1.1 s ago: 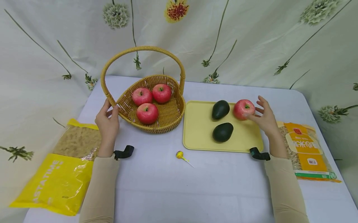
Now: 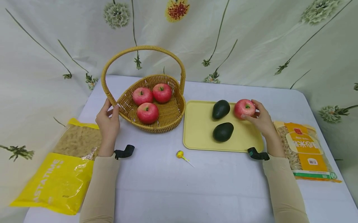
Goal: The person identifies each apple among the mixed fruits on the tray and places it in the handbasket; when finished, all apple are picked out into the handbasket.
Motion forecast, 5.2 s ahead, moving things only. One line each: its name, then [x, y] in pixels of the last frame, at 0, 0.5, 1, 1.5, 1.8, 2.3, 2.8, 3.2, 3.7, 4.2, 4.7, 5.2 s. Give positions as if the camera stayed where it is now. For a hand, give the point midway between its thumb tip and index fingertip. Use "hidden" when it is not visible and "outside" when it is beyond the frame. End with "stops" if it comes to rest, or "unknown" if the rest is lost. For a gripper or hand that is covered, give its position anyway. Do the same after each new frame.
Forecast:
red apple: [244, 109] [245, 109] [247, 109] [250, 106] [252, 103] [241, 101] [208, 99] [183, 96] [168, 100] [165, 103] [164, 105] [163, 107]
right hand: [239, 107] [240, 106] [242, 106] [245, 103] [247, 101] [236, 99] [202, 97] [177, 95] [161, 99] [159, 101] [159, 102] [158, 105]

